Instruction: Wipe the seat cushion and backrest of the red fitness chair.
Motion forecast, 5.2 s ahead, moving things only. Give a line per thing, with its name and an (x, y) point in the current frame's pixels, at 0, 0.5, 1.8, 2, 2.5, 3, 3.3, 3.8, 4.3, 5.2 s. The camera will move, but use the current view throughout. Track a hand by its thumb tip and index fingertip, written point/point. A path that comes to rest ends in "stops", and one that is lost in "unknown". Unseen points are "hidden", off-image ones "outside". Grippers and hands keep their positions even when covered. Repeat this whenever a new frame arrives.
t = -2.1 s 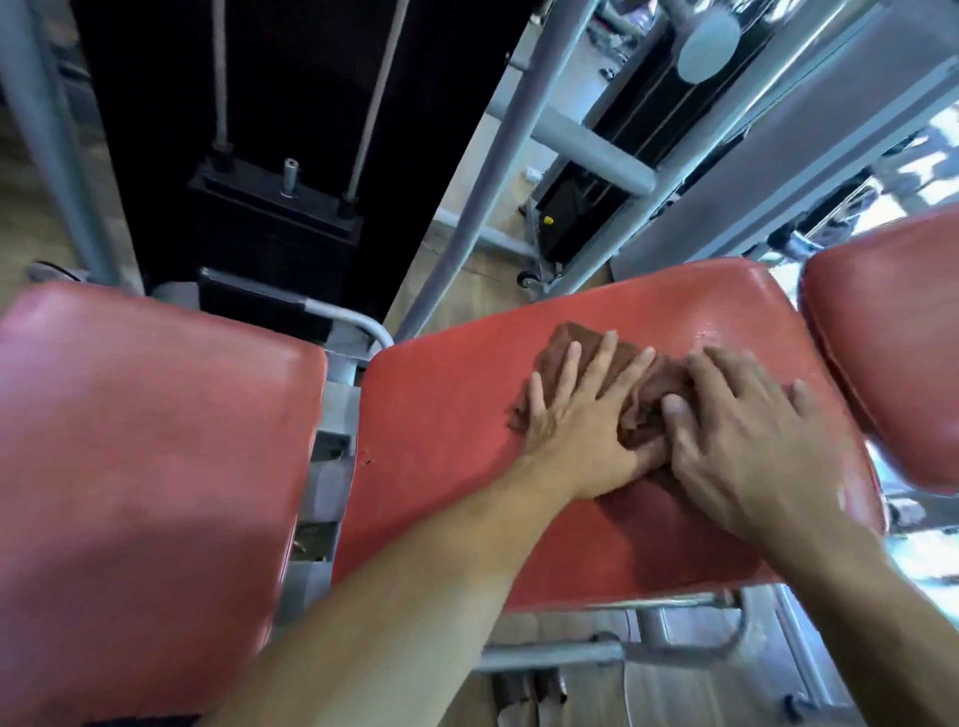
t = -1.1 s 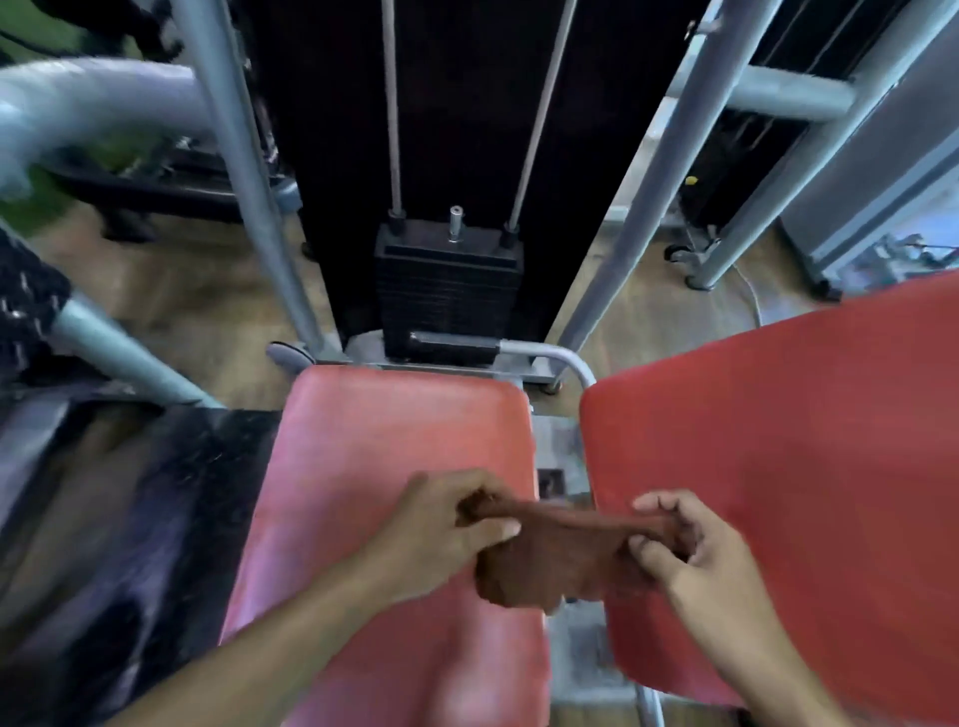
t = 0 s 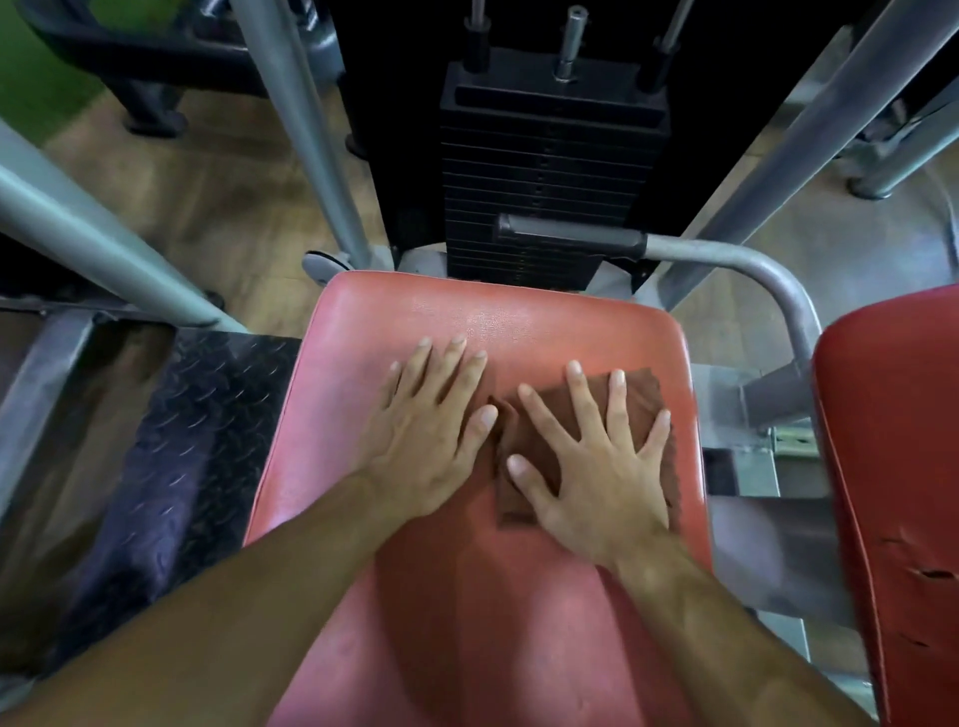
brown cleaning cloth: (584, 445) (608, 424) (397, 337) (382, 322) (390, 359) (401, 333) (392, 346) (382, 404) (478, 472) (602, 436)
left hand: (486, 409)/(476, 354) (479, 414)/(471, 362) (301, 411)/(296, 378) (307, 405)/(284, 370) (423, 373)/(403, 320) (430, 312)/(397, 264) (415, 346)/(406, 298) (423, 405)/(410, 349) (538, 479)/(526, 411) (442, 428)/(437, 378)
right hand: (512, 456)/(525, 389) (543, 434)/(560, 379) (327, 362)/(351, 305) (339, 341)/(358, 279) (597, 385)/(623, 343) (595, 387)/(622, 345) (594, 386)/(620, 345) (593, 391)/(620, 347) (594, 394)/(623, 347) (533, 422)/(547, 371)

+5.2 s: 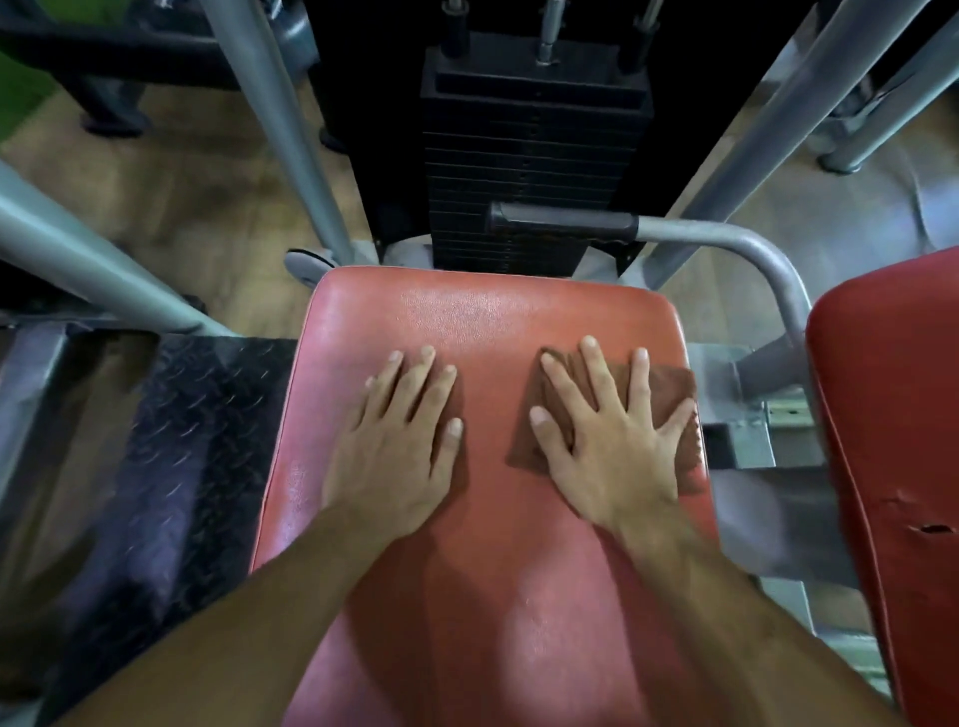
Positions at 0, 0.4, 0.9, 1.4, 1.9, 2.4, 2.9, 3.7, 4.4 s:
brown cleaning cloth: (607, 420) (634, 469) (520, 545) (475, 515) (430, 527) (328, 513) (408, 689) (564, 644) (649, 686)
left hand: (448, 421)/(439, 372) (449, 422)/(440, 370) (416, 401)/(422, 357) (585, 526)/(573, 458) (532, 548)/(505, 473) (415, 516)/(389, 436) (540, 699)/(505, 605) (421, 592)/(423, 526) (428, 604)/(421, 532)
right hand: (538, 410)/(549, 359) (597, 477)/(606, 426) (433, 553)/(440, 484) (601, 491)/(607, 432) (580, 503)/(582, 446) (585, 497)/(586, 436) (580, 499)/(587, 438) (508, 640)/(509, 564) (633, 684)/(629, 597)

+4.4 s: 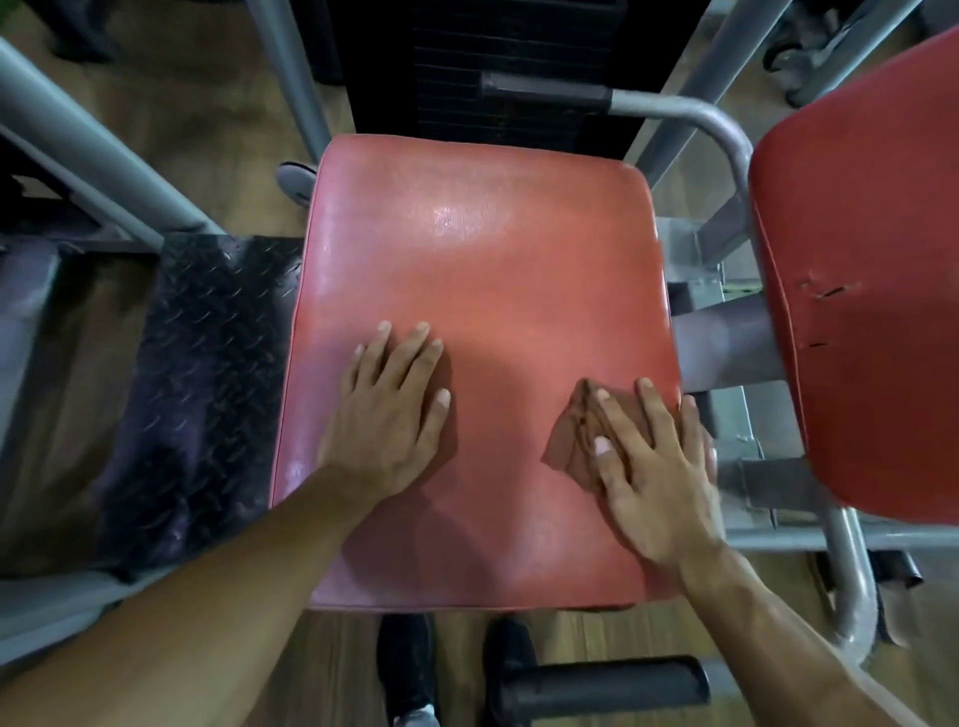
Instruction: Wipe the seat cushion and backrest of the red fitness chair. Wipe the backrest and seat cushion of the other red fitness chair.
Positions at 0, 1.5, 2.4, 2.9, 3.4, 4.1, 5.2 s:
brown cleaning cloth: (617, 442) (408, 530) (616, 470) (608, 470) (611, 468) hidden hidden
left hand: (439, 390)/(429, 346) (450, 563)/(443, 485) (700, 534)/(682, 438) (492, 448)/(483, 389) (488, 451)/(483, 394) unknown
right hand: (604, 437)/(602, 386) (582, 421)/(587, 370) (671, 323)/(650, 304) (557, 484)/(561, 434) (556, 468)/(567, 438) unknown

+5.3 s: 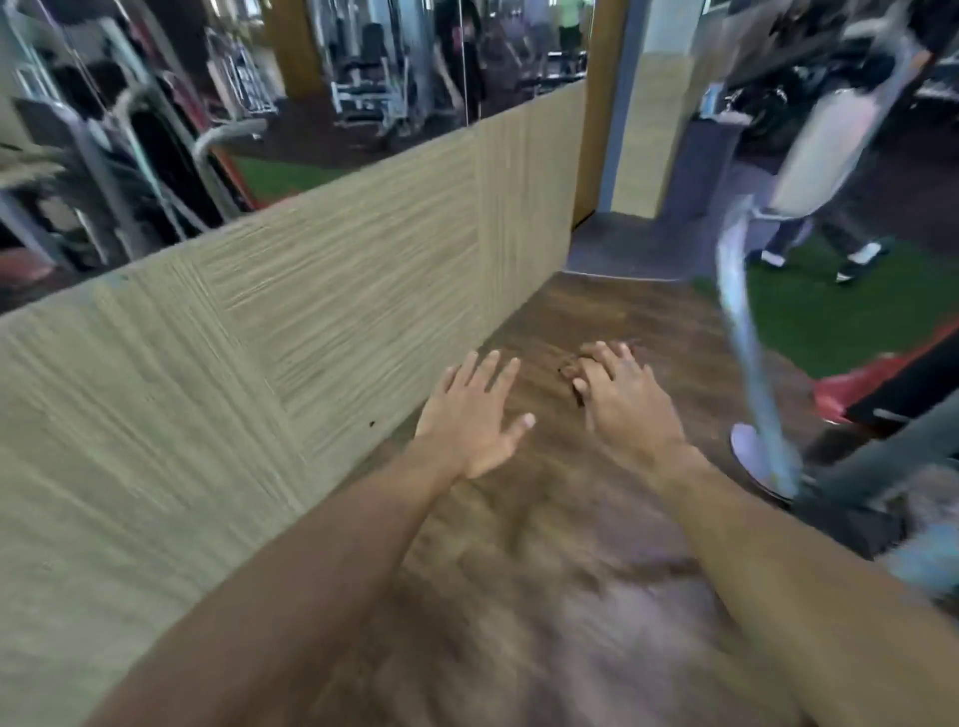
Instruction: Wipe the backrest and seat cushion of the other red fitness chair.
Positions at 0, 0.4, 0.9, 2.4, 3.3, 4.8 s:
brown cleaning cloth: (592, 370) (553, 334) (524, 262) (902, 210) outside outside
left hand: (532, 409)/(515, 352) (520, 344)/(500, 315) (505, 263)/(493, 248) (887, 178)/(933, 175) outside outside
right hand: (581, 381)/(585, 380) (545, 335)/(547, 334) (522, 266)/(524, 265) (891, 202)/(896, 218) outside outside

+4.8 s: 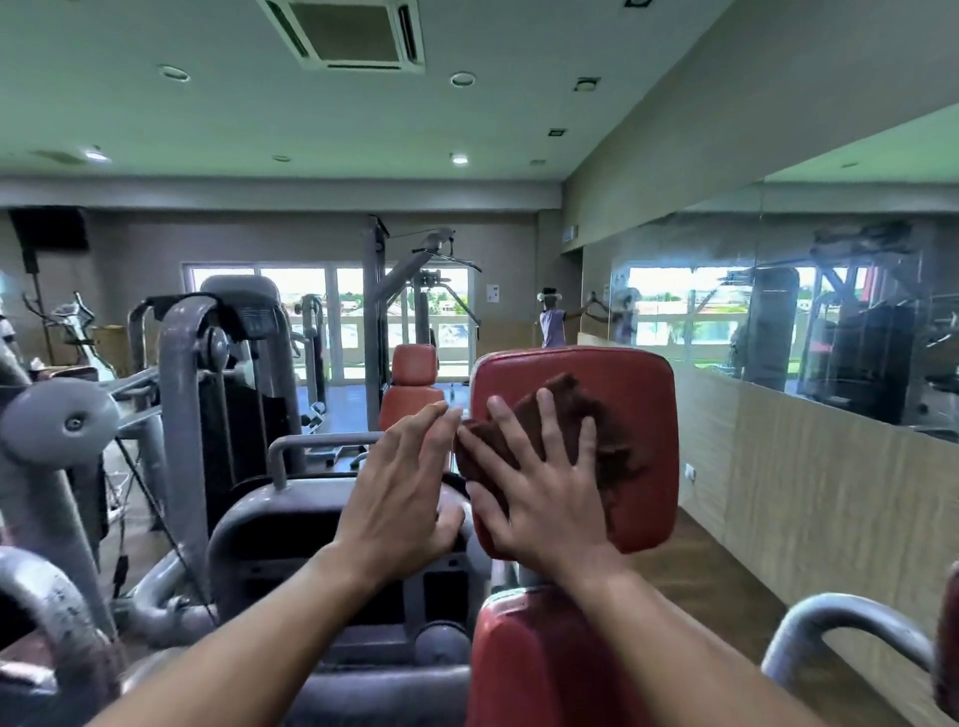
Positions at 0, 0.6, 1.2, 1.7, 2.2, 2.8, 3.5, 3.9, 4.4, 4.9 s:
brown cleaning cloth: (547, 444) (626, 489) (596, 396) (596, 450) (614, 469) (604, 570) (592, 641) (592, 652) (622, 691) outside
left hand: (450, 498)/(448, 408) (530, 528)/(515, 446) (487, 476)/(457, 400) (486, 507)/(476, 425) (511, 513)/(487, 424) (518, 628)/(510, 548) (504, 701)/(488, 616) (507, 698)/(490, 618) outside/(487, 665) outside/(492, 689)
right hand: (473, 481)/(467, 423) (564, 510)/(579, 445) (514, 395)/(528, 334) (534, 489)/(527, 429) (540, 481)/(548, 421) (568, 585)/(576, 533) (521, 653)/(536, 583) (517, 663)/(525, 597) (554, 675)/(574, 616) outside/(565, 689)

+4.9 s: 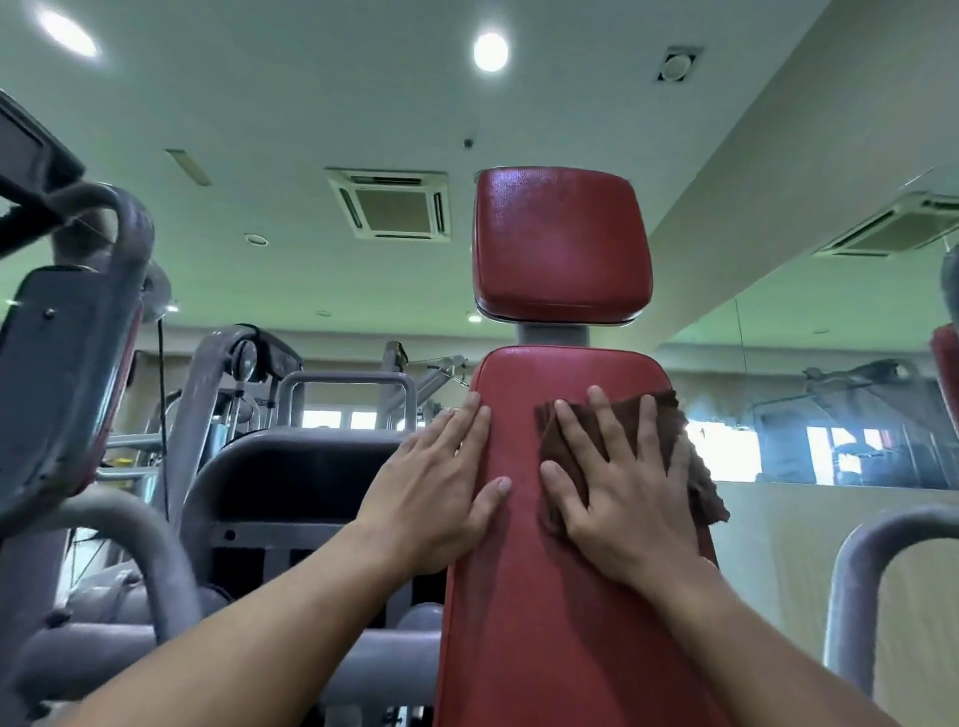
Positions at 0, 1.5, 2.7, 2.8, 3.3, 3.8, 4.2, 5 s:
brown cleaning cloth: (626, 459) (654, 629) (653, 700) (655, 662) outside (591, 708) outside outside
left hand: (508, 473)/(487, 397) (498, 543)/(487, 463) outside/(475, 593) outside/(476, 595) outside/(451, 657) outside/(421, 659) outside/(444, 675) outside
right hand: (547, 467)/(561, 400) (564, 651)/(570, 563) outside/(555, 641) (573, 699)/(567, 604) outside/(586, 653) outside/(480, 691) outside outside

